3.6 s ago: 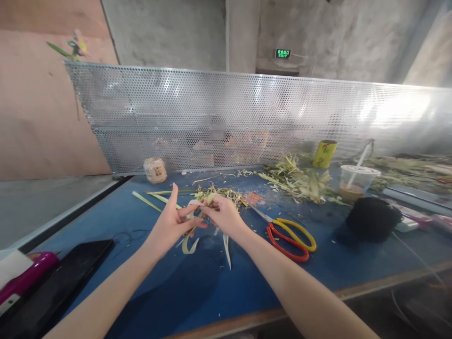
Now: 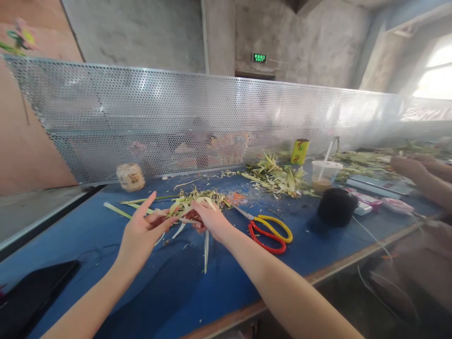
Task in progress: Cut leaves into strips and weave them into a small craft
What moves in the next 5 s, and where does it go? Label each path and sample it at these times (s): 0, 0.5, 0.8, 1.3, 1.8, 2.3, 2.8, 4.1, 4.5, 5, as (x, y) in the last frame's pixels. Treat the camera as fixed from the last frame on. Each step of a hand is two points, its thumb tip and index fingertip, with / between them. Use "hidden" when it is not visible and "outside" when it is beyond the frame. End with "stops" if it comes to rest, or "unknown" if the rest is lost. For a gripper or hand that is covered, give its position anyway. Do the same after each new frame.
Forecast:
pale green woven leaf strip craft: (185, 215) (177, 216) (174, 219) (168, 220) (174, 221) (177, 217) (176, 217) (179, 224) (185, 223) (184, 226)
left hand: (177, 218)/(155, 193) (176, 219)/(147, 193) (177, 222)/(148, 192) (177, 227)/(150, 193) (183, 228)/(153, 199) (182, 225)/(153, 199) (170, 219)/(127, 198) unknown
right hand: (190, 201)/(187, 215) (180, 230)/(181, 236) (180, 221)/(174, 230) (192, 228)/(169, 219) (182, 221)/(174, 217) (182, 220)/(179, 210) (193, 218)/(191, 215) (187, 221)/(178, 216) (189, 214)/(187, 205) (186, 220)/(183, 212)

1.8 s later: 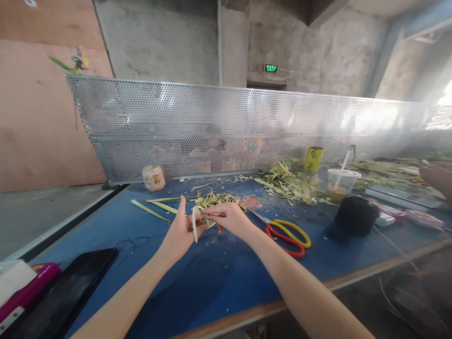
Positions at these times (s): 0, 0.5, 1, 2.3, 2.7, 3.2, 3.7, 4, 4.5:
pale green woven leaf strip craft: (200, 218) (202, 214) (201, 214) (206, 220) (210, 220) (210, 223) (211, 224) (209, 219) (206, 219)
left hand: (209, 224)/(181, 197) (208, 221)/(181, 197) (197, 215)/(160, 195) unknown
right hand: (208, 217)/(200, 213) (207, 217)/(203, 208) (216, 216)/(214, 213) (212, 218)/(204, 213) (214, 212)/(212, 203) (211, 217)/(208, 210) (209, 216)/(207, 210) (215, 209)/(213, 208) (208, 213)/(209, 215)

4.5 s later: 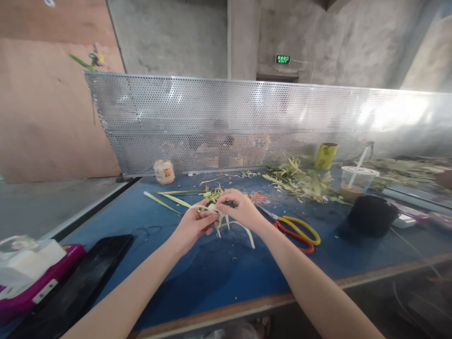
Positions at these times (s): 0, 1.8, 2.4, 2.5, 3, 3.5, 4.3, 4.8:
right hand: (217, 205)/(218, 208) (221, 209)/(222, 212) (221, 211)/(219, 215) (222, 210)/(221, 215) (222, 213)/(222, 216) (215, 213)/(216, 213) (215, 218)/(219, 218) (213, 221)/(217, 216)

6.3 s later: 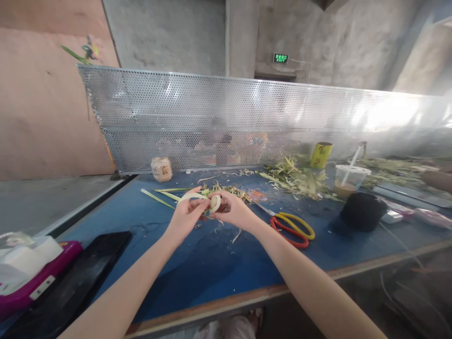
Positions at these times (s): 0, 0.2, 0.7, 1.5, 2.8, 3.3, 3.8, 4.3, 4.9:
right hand: (211, 217)/(210, 199) (213, 211)/(214, 198) (213, 211)/(215, 199) (222, 197)/(227, 188) (217, 201)/(220, 195) (214, 212)/(211, 203) (215, 207)/(213, 206) (218, 200)/(220, 201) (223, 202)/(223, 207)

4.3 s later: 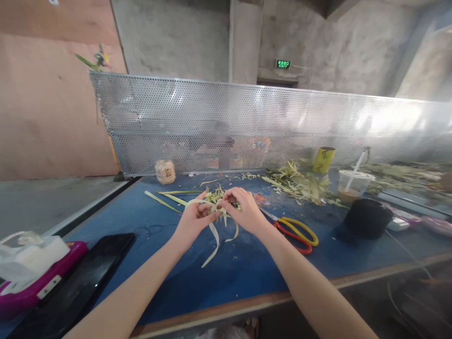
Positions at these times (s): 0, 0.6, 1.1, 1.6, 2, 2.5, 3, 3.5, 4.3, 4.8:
left hand: (222, 214)/(220, 206) (217, 209)/(214, 194) (217, 209)/(204, 188) (220, 213)/(221, 204) (219, 210)/(221, 204) (218, 209)/(220, 202) (218, 213)/(216, 196) (218, 214)/(207, 192) (224, 220)/(213, 194) (212, 204)/(204, 187)
right hand: (222, 204)/(224, 204) (226, 206)/(226, 211) (225, 209)/(224, 213) (223, 209)/(215, 200) (224, 207)/(218, 209) (230, 198)/(224, 198) (229, 197)/(230, 191) (216, 215)/(210, 210) (218, 208)/(215, 209) (218, 208)/(219, 210)

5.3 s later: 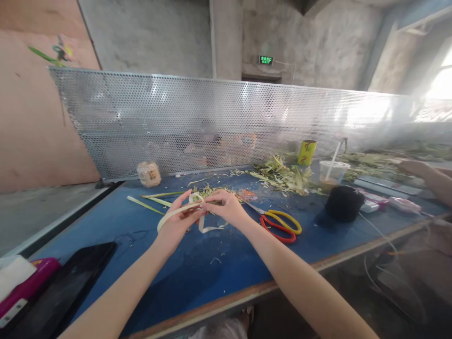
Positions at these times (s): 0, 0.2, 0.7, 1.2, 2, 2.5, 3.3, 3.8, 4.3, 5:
left hand: (202, 211)/(191, 190) (203, 212)/(190, 188) (208, 212)/(194, 192) (206, 210)/(199, 193) (199, 209)/(185, 191) unknown
right hand: (203, 205)/(200, 202) (204, 205)/(200, 202) (201, 206)/(204, 207) (203, 203)/(207, 206) (207, 212)/(210, 215) (205, 209)/(204, 207) (199, 213)/(205, 216) (200, 209)/(196, 206) stops

